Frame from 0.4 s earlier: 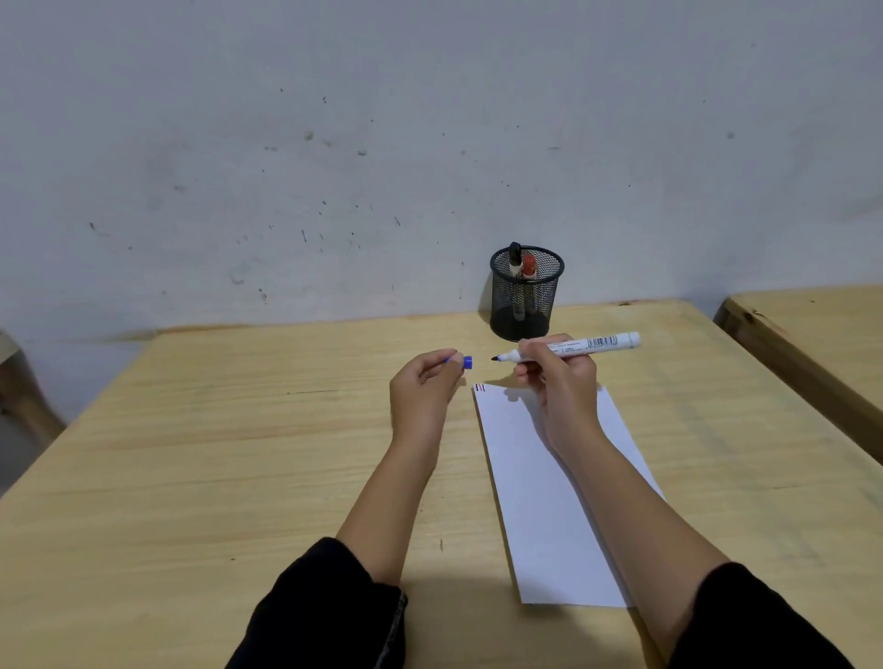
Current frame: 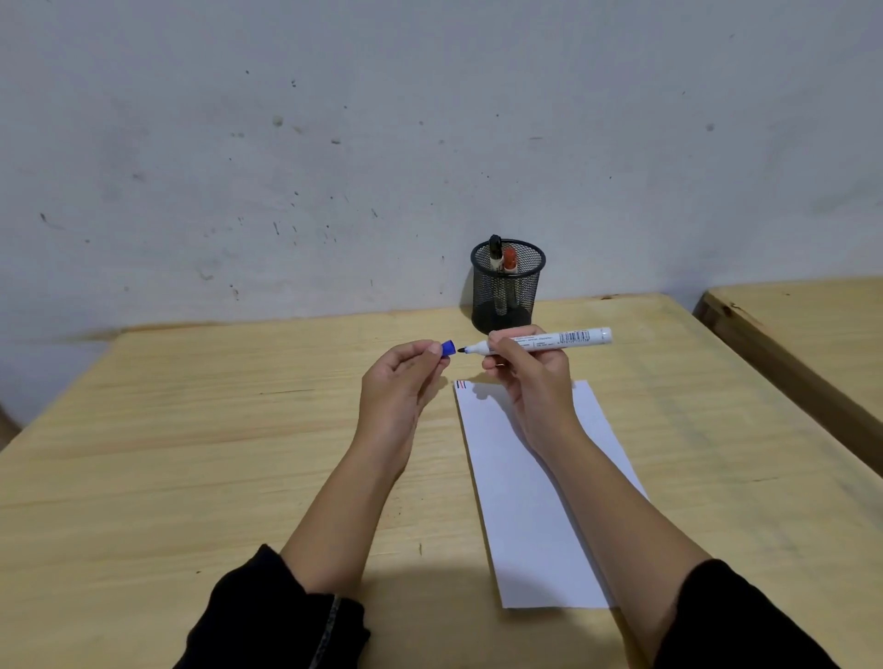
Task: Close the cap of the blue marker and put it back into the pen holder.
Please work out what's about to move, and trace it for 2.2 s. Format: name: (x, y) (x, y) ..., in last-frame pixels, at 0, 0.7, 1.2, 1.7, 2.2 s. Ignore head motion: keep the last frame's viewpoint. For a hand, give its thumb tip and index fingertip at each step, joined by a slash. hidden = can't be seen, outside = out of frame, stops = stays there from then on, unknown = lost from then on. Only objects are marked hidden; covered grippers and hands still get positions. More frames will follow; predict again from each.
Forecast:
white-barreled blue marker: (538, 342) (529, 339) (455, 342) (555, 245) (537, 244)
blue marker cap: (446, 349) (457, 344) (403, 322) (567, 169) (564, 209)
left hand: (438, 347)/(438, 342) (456, 343)/(450, 336) (408, 316)/(396, 304) (489, 267)/(469, 250) (528, 298)/(497, 266)
right hand: (488, 338)/(493, 338) (475, 337)/(481, 338) (478, 362)/(485, 352) (538, 256)/(545, 246) (532, 233)/(530, 238)

